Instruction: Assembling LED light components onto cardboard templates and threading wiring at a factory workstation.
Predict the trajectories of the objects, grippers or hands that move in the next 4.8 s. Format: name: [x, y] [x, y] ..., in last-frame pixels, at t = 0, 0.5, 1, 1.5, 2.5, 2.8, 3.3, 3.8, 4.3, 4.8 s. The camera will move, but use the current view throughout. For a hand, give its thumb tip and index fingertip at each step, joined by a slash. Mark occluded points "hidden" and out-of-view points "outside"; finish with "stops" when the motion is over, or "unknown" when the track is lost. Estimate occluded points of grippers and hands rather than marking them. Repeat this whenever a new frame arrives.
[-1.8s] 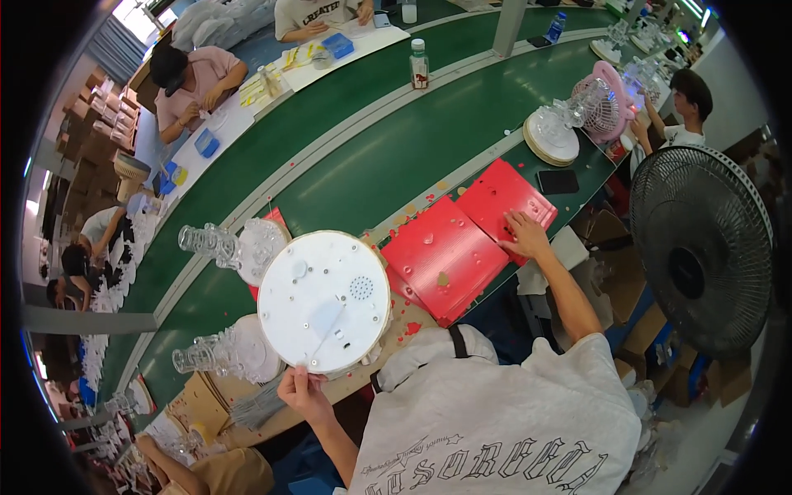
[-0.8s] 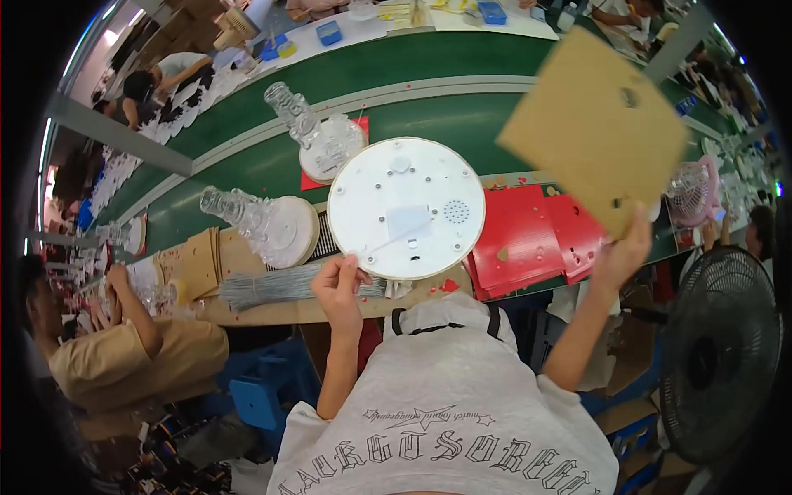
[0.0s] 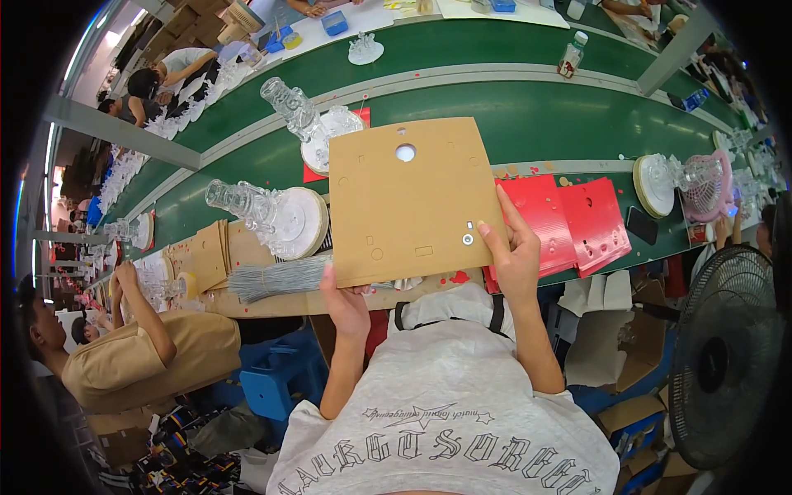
square cardboard template, brown with red back: [416, 200] [408, 200] [409, 206] [404, 220] [342, 232] [377, 222] [392, 217] [401, 215] [380, 232] [307, 250]
left hand: [313, 266]/[351, 264] [360, 222]/[341, 171] [363, 225]/[350, 178] [371, 217]/[347, 178] [376, 236]/[373, 181] [376, 225]/[369, 173] [373, 219]/[348, 161] [379, 222]/[378, 179] [428, 270]/[397, 186] [446, 286]/[443, 224]
right hand: [482, 225]/[498, 186] [482, 231]/[496, 190] [468, 213]/[453, 183] [448, 200]/[433, 174] [426, 306]/[421, 292] [377, 291]/[370, 281] [383, 280]/[378, 268] [386, 268]/[383, 256] [435, 270]/[435, 260] [767, 238]/[767, 224]

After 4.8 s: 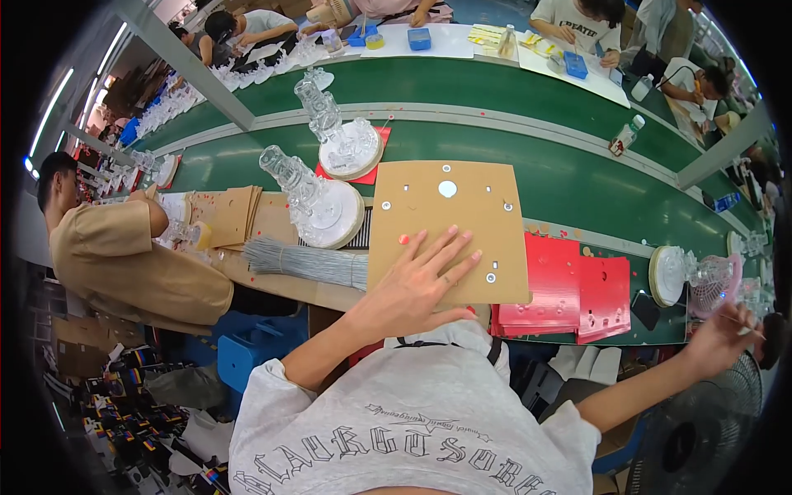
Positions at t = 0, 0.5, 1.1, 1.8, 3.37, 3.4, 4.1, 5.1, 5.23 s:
square cardboard template, brown with red back: [448, 233] [448, 231] [448, 233] [448, 234] [461, 227] [459, 226] [464, 234] stops
thin silver wire tie: [750, 330] [555, 267] [575, 268] [579, 268] [580, 263] [580, 263] [525, 264] [534, 270] [536, 271]
left hand: [465, 313]/[480, 257] [461, 310]/[485, 269] [456, 313]/[485, 275] [454, 316]/[487, 278] [462, 271]/[459, 250] [464, 263]/[457, 246] [427, 260]/[418, 260] [429, 258]/[413, 209] [426, 251]/[415, 210]
right hand: [756, 336]/[758, 323] [535, 278]/[518, 265] [521, 289]/[503, 264] [519, 292]/[502, 266] [499, 277]/[505, 273] [499, 275]/[504, 272] [492, 303]/[505, 247] [456, 271]/[445, 262] [456, 271]/[445, 262]

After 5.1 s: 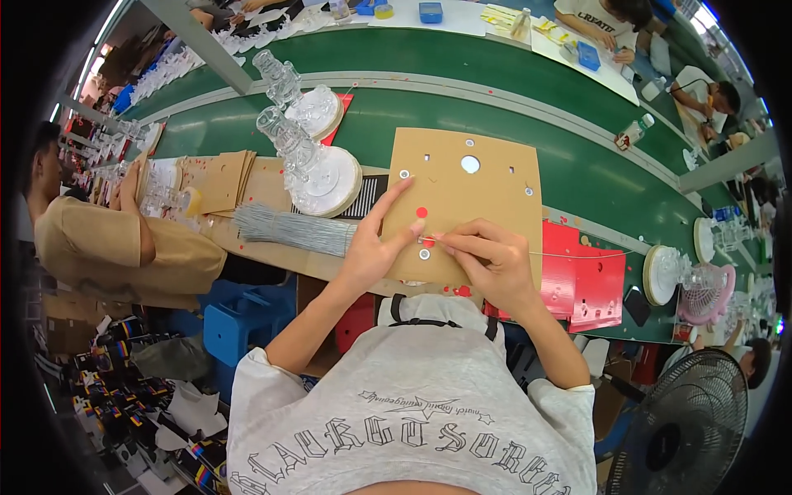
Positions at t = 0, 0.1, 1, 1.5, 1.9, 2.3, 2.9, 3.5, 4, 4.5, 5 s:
thin silver wire tie: [537, 254] [538, 255] [543, 251] [543, 264] [541, 266] [546, 266] [540, 258] [544, 259] [549, 257] [553, 259] [555, 255]
left hand: [423, 232]/[410, 178] [421, 224]/[411, 180] [412, 234]/[402, 222] [417, 241]/[415, 236] [419, 236]/[403, 225] [415, 244]/[412, 219] [424, 239]/[379, 170] [411, 222]/[389, 177] [413, 235]/[395, 182] [413, 237]/[393, 183] [419, 250]/[397, 182]
right hand: [453, 248]/[442, 237] [453, 248]/[441, 237] [459, 228]/[449, 213] [462, 235]/[455, 217] [462, 233]/[455, 216] [466, 230]/[460, 214] [458, 229]/[450, 214] [459, 233]/[445, 218] [458, 246]/[438, 234] [477, 261]/[441, 243] [479, 266]/[443, 241]

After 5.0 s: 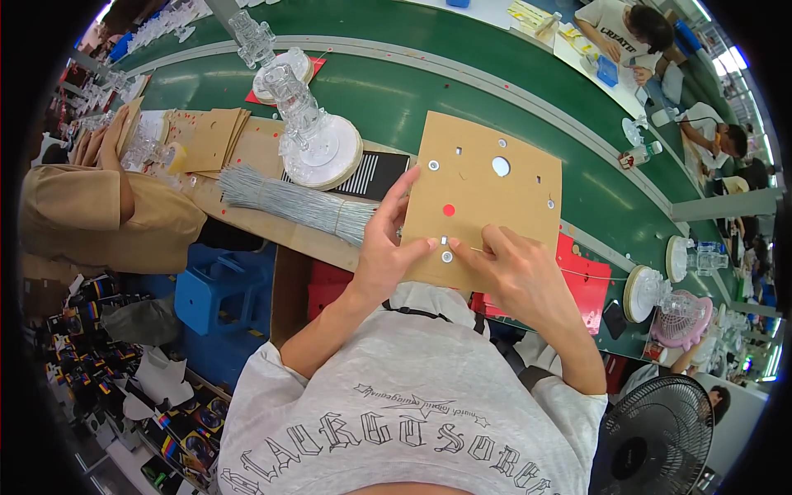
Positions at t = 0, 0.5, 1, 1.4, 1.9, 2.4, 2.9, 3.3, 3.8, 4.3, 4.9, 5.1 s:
square cardboard template, brown with red back: [484, 204] [477, 203] [477, 203] [480, 207] [481, 207] [476, 216] [477, 236] [480, 243] [479, 221] [476, 217] [469, 219] [469, 228]
thin silver wire tie: [567, 271] [562, 270] [557, 260] [554, 266] [547, 259] [546, 277] [496, 309] [529, 325] [425, 258] [422, 256] [507, 295] [536, 305]
left hand: [433, 245]/[416, 169] [423, 244]/[421, 177] [420, 249]/[414, 173] [420, 248]/[417, 175] [418, 239]/[418, 213] [407, 235]/[401, 238] [424, 237]/[412, 171] [415, 254]/[425, 211] [413, 261]/[412, 257] [409, 253]/[405, 257] [428, 208]/[441, 166] [493, 283]/[530, 249]
right hand: [490, 269]/[460, 240] [477, 269]/[462, 244] [478, 263]/[463, 237] [465, 267]/[452, 242] [463, 262]/[459, 241] [447, 296]/[459, 254] [552, 318]/[546, 329] [435, 315]/[440, 282] [439, 286]/[437, 267] [436, 290]/[429, 260] [578, 294]/[570, 277] [652, 280]/[653, 256]

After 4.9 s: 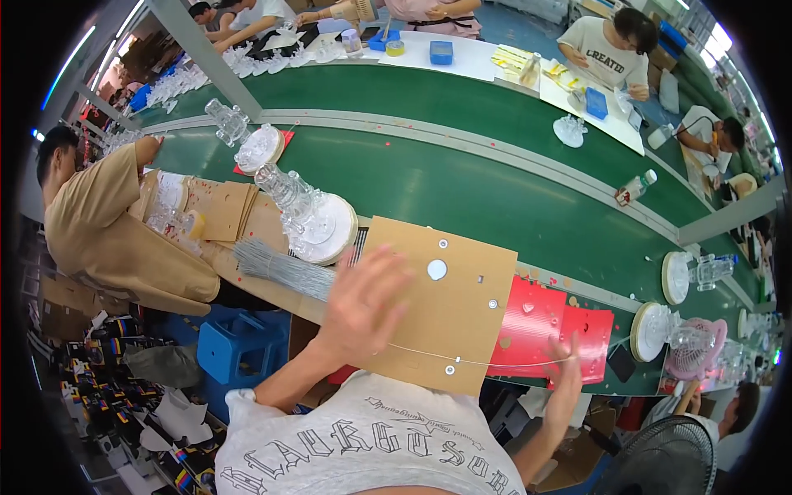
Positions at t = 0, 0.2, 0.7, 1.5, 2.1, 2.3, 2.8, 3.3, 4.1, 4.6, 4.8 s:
square cardboard template, brown with red back: [429, 306] [436, 310] [427, 311] [429, 317] [429, 318] [429, 317] [431, 318] [428, 320] [448, 320] stops
thin silver wire tie: [485, 364] [513, 371] [499, 373] [510, 377] [513, 376] [513, 376] [512, 375] [534, 310] [493, 373] stops
left hand: [394, 297]/[401, 261] [462, 357]/[494, 326] [456, 340]/[478, 303] [459, 334]/[473, 300] [458, 334]/[471, 296] [455, 334]/[470, 298] [458, 336]/[473, 283] [459, 296]/[459, 289] [406, 258]/[410, 225] [413, 280]/[422, 233] [412, 284]/[420, 237]
right hand: [555, 360]/[551, 341] [635, 337]/[639, 309] [515, 298]/[508, 284] [510, 322]/[495, 297] [509, 327]/[497, 296] [504, 326]/[493, 297] [503, 320]/[493, 303] [470, 334]/[473, 319] [450, 286]/[437, 273] [458, 302]/[436, 283] [454, 305]/[434, 283]

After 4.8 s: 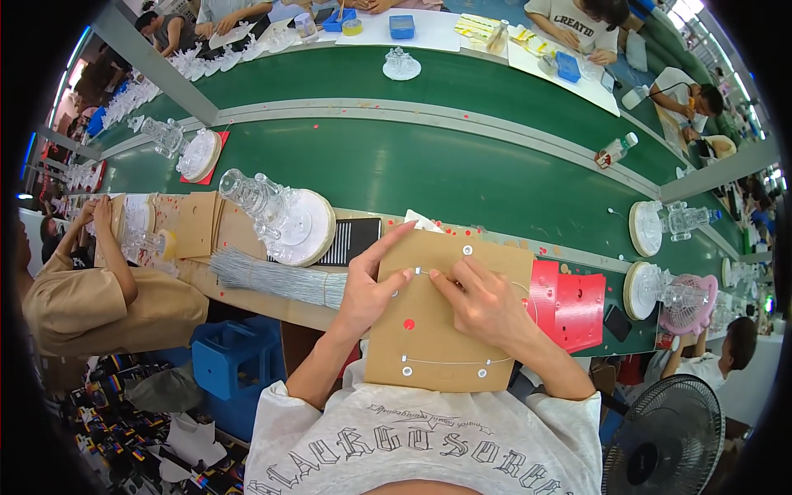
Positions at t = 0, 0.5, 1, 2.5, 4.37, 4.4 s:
square cardboard template, brown with red back: [448, 311] [447, 312] [449, 311] [428, 298] [437, 273] [434, 274]
thin silver wire tie: [504, 359] [512, 358] [512, 357] [442, 353] [454, 332] [449, 332]
left hand: [409, 277]/[411, 225] [401, 274]/[406, 224] [400, 279]/[407, 221] [373, 255]/[369, 259] [381, 277]/[370, 235] [384, 273]/[373, 228]
right hand: [456, 293]/[434, 273] [446, 293]/[432, 268] [445, 292]/[437, 269] [427, 282]/[428, 261] [435, 236]/[454, 199] [442, 231]/[465, 198]

